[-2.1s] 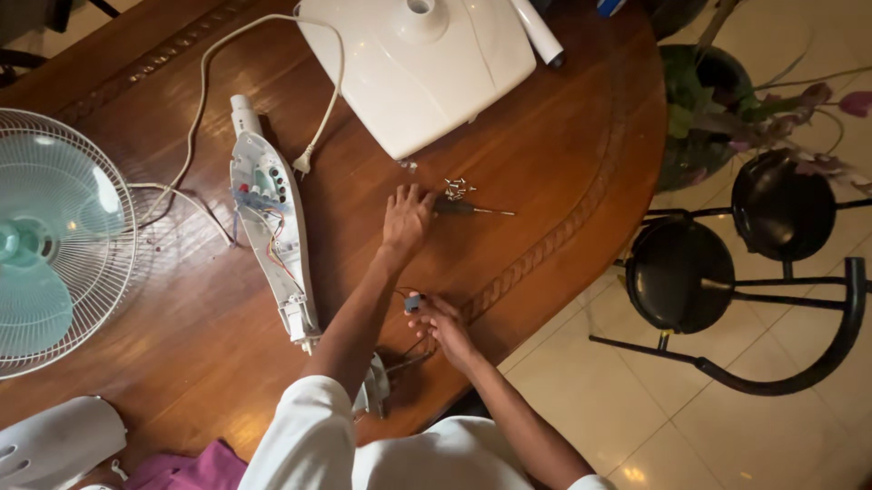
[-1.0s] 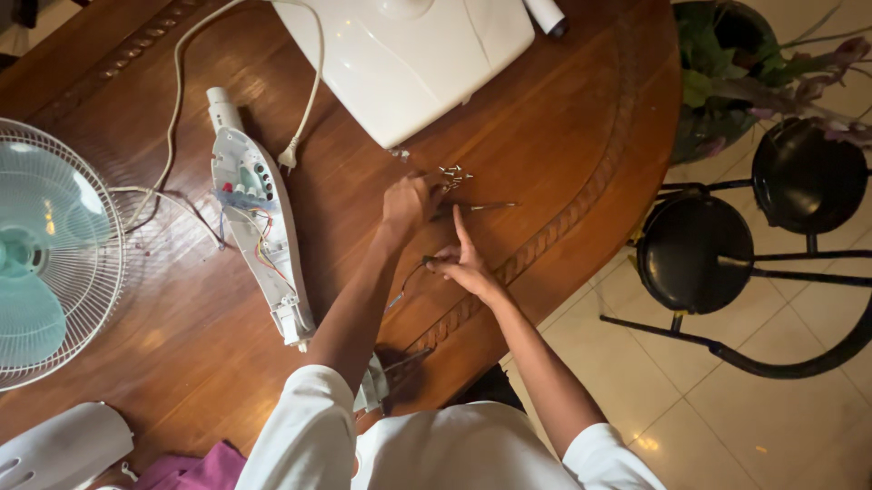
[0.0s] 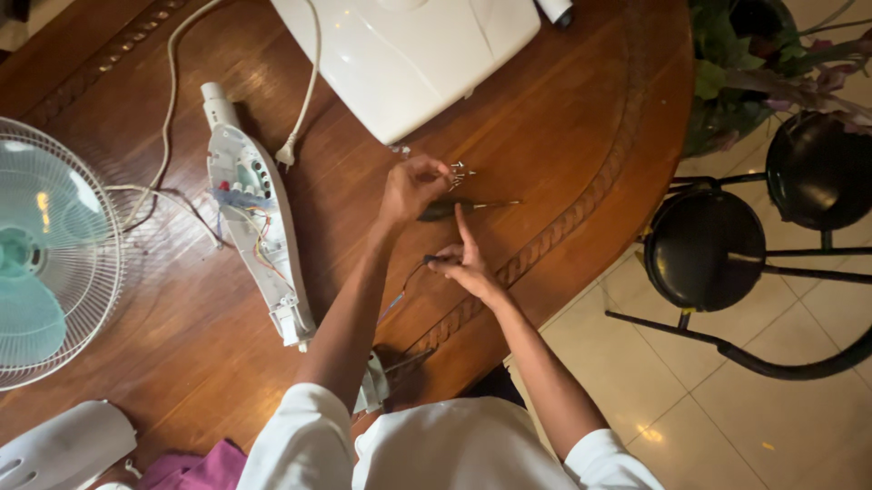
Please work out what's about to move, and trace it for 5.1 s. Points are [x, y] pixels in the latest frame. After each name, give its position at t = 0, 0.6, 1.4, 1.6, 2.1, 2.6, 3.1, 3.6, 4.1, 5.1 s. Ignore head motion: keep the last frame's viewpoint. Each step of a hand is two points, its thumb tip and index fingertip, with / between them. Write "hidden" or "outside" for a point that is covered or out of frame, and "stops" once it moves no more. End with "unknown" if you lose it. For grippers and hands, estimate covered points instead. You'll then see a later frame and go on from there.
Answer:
black capacitor with wires: [432, 260] [442, 277] [361, 332] [327, 345] [296, 390] [299, 396] [300, 391] [301, 394] [301, 390] [293, 391]
small silver screw: [451, 176] [424, 220] [306, 370] [265, 401] [296, 404] [304, 403] [307, 392] hidden hidden hidden
left hand: [447, 180]/[446, 173] [412, 226]/[414, 212] [299, 377]/[305, 362] [260, 408]/[268, 392] [296, 415]/[295, 401] [306, 415]/[304, 399] [309, 402]/[308, 387] [315, 391]/[318, 378] [307, 399]/[307, 385] [303, 394]/[306, 383]
right hand: [429, 268]/[461, 206] [445, 272]/[442, 255] [375, 332]/[359, 318] [331, 351]/[319, 332] [307, 399]/[295, 383] [307, 402]/[297, 387] [309, 397]/[297, 383] [309, 401]/[298, 388] [307, 395]/[299, 383] [299, 393]/[295, 381]

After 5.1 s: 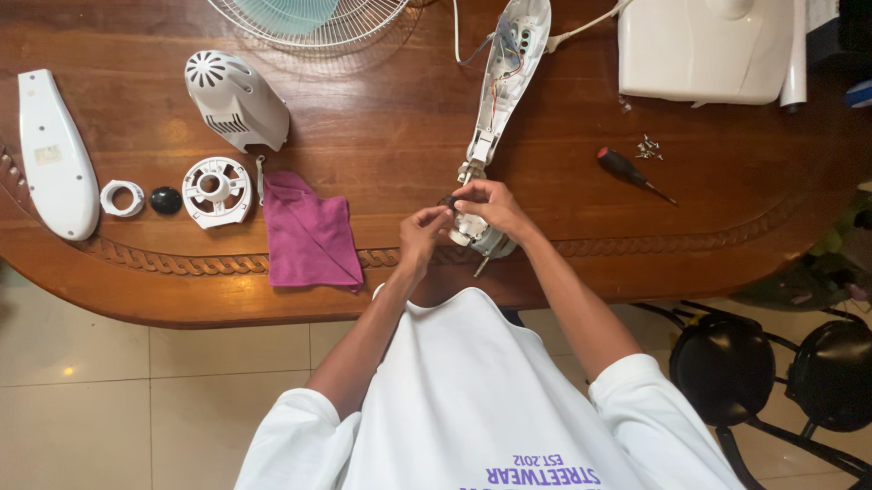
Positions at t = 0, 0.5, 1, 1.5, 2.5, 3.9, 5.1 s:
left hand: [448, 214]/[447, 210] [448, 214]/[451, 217] [449, 216]/[450, 216] [449, 216]/[450, 216] [448, 218]/[449, 214] [442, 221]/[443, 214] [618, 167]/[633, 140]
right hand: [457, 206]/[456, 198] [457, 208]/[458, 201] [458, 211]/[458, 202] [459, 212]/[458, 203] [459, 212]/[459, 202] [458, 210]/[458, 202] [470, 225]/[476, 219]

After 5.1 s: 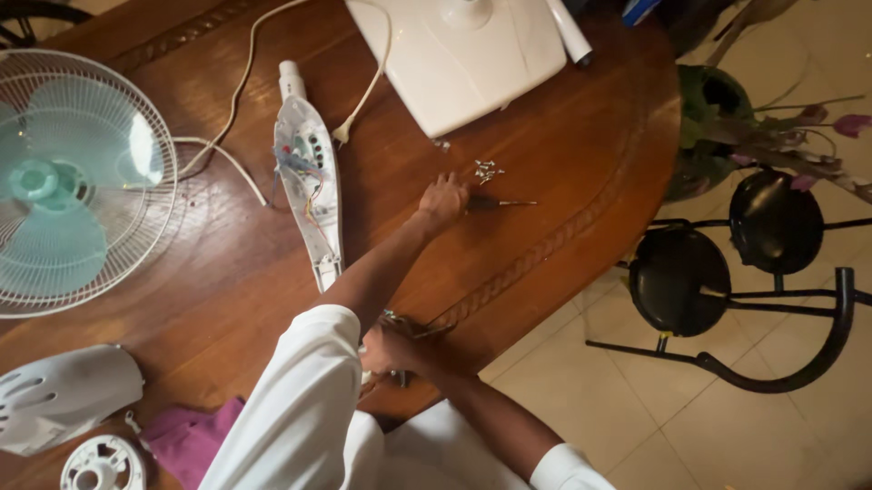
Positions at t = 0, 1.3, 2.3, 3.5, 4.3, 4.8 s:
black screwdriver with red cap: [488, 203] [228, 405] [236, 397] [237, 398] [239, 398] [245, 371]
left hand: [467, 215]/[466, 185] [173, 445]/[147, 419] [189, 429]/[163, 402] [188, 435]/[163, 410] [190, 435]/[165, 409] [194, 387]/[179, 385]
right hand: [346, 362]/[354, 345] [329, 364]/[321, 353] stops

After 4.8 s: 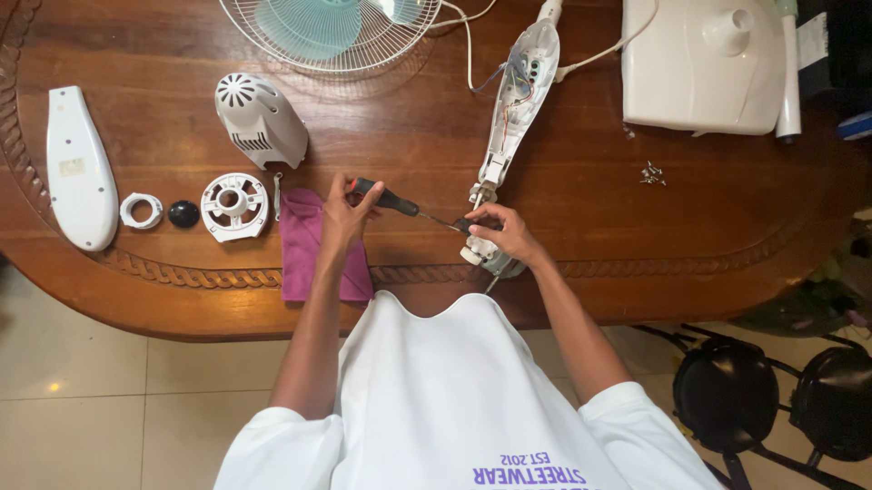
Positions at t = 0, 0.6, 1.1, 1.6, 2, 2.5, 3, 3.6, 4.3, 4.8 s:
black capacitor with wires: [465, 223] [465, 222] [465, 221] [466, 221] [463, 222] [460, 225] [471, 226] [466, 234] [535, 207] [547, 214]
black screwdriver with red cap: [402, 206] [406, 195] [409, 193] [407, 193] [405, 193] [403, 198] [404, 202] [394, 194] [483, 213] [497, 210]
metal fan motor: [496, 256] [496, 256] [496, 256] [496, 256] [496, 256] [496, 256] [496, 256] [482, 257] [519, 221] [526, 223]
left hand: [378, 188]/[364, 182] [377, 170]/[371, 154] [381, 168]/[369, 149] [380, 171]/[370, 154] [380, 168]/[371, 152] [375, 173]/[369, 162] [374, 184]/[363, 163] [363, 164]/[353, 157] [517, 226]/[515, 191] [523, 227]/[525, 200]
right hand: [471, 230]/[470, 220] [471, 231]/[469, 221] [473, 228]/[467, 218] [472, 231]/[468, 218] [471, 230]/[466, 218] [466, 229]/[461, 220] [481, 230]/[483, 210] [475, 279]/[475, 229] [486, 231]/[526, 200] [540, 228]/[555, 198]

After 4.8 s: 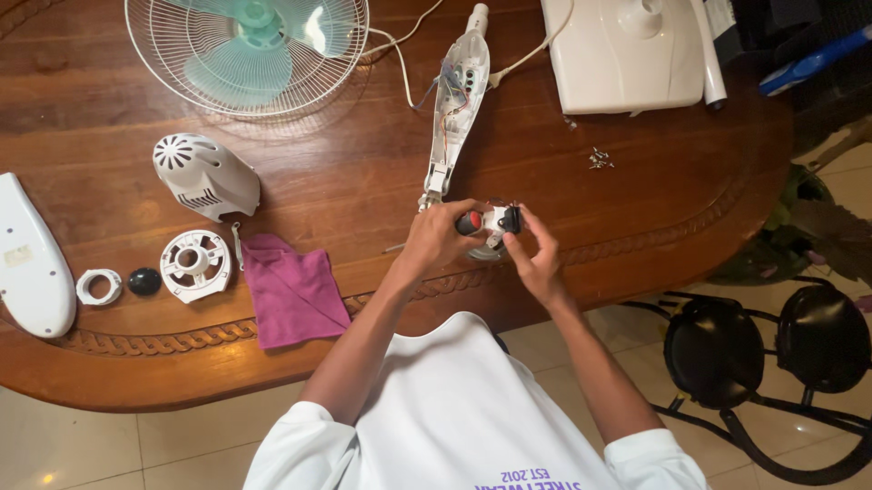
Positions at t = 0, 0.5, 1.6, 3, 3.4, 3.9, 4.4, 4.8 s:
black capacitor with wires: [511, 219] [505, 212] [504, 224] [494, 233] stops
black screwdriver with red cap: [461, 225] [458, 219] [438, 208] [474, 182] [469, 190] [470, 193] [460, 197] [461, 194]
metal fan motor: [488, 234] [484, 228] [480, 234] [476, 248] stops
left hand: [488, 237]/[486, 210] [484, 232]/[477, 205] [471, 204]/[460, 193] [513, 161]/[497, 174] [510, 167]/[491, 182] [511, 167]/[491, 180] [498, 170]/[483, 183] [502, 167]/[484, 177]
right hand: [506, 235]/[516, 203] [502, 227]/[509, 199] [484, 246]/[499, 206] [479, 241]/[491, 210] [479, 244]/[492, 213] [477, 244]/[491, 213] [475, 243]/[486, 216] [472, 244]/[485, 216]

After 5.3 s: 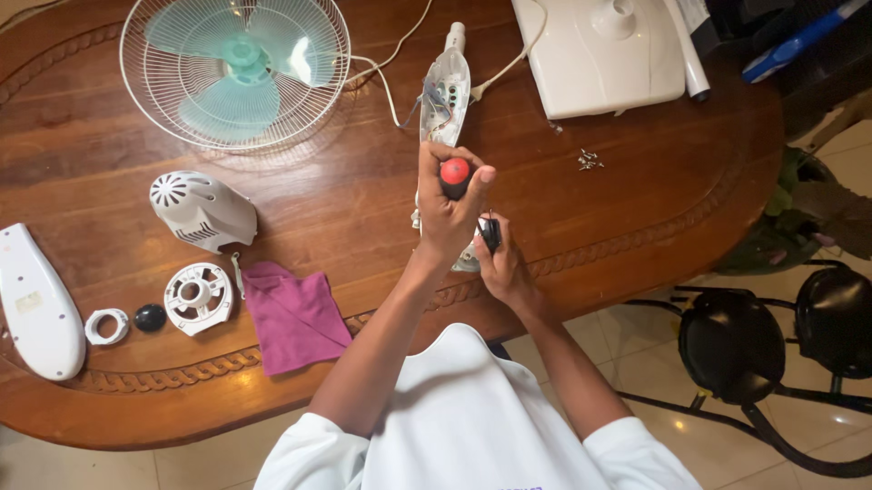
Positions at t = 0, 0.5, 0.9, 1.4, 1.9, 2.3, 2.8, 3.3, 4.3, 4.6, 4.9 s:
black capacitor with wires: [490, 234] [487, 230] hidden hidden hidden hidden [489, 222] [492, 214] [469, 222] [463, 230] [463, 230]
black screwdriver with red cap: [456, 184] [469, 167] [507, 183] [481, 166] [506, 163] [506, 167] [487, 160] [452, 233] [501, 220] [636, 165] [629, 205]
metal fan motor: [470, 253] [466, 254] [461, 253] [469, 250] [476, 247] [470, 246] [469, 245] [474, 232] [454, 243] stops
left hand: [491, 166]/[463, 161] [505, 152]/[481, 149] [507, 159]/[518, 171] [447, 140]/[492, 160] [481, 128]/[517, 162] [488, 121]/[517, 164] [522, 164]/[507, 157] [479, 242]/[465, 214] [456, 248]/[453, 219] [480, 252]/[447, 215] [491, 249]/[459, 223]
right hand: [478, 238]/[486, 212] [477, 236]/[476, 212] [465, 235]/[463, 212] [489, 230]/[481, 202] [494, 230]/[484, 205] [491, 231]/[479, 206] [491, 235]/[483, 208] [500, 224]/[484, 203] [544, 198]/[550, 183] [705, 158]/[691, 147] [678, 205]/[632, 228]

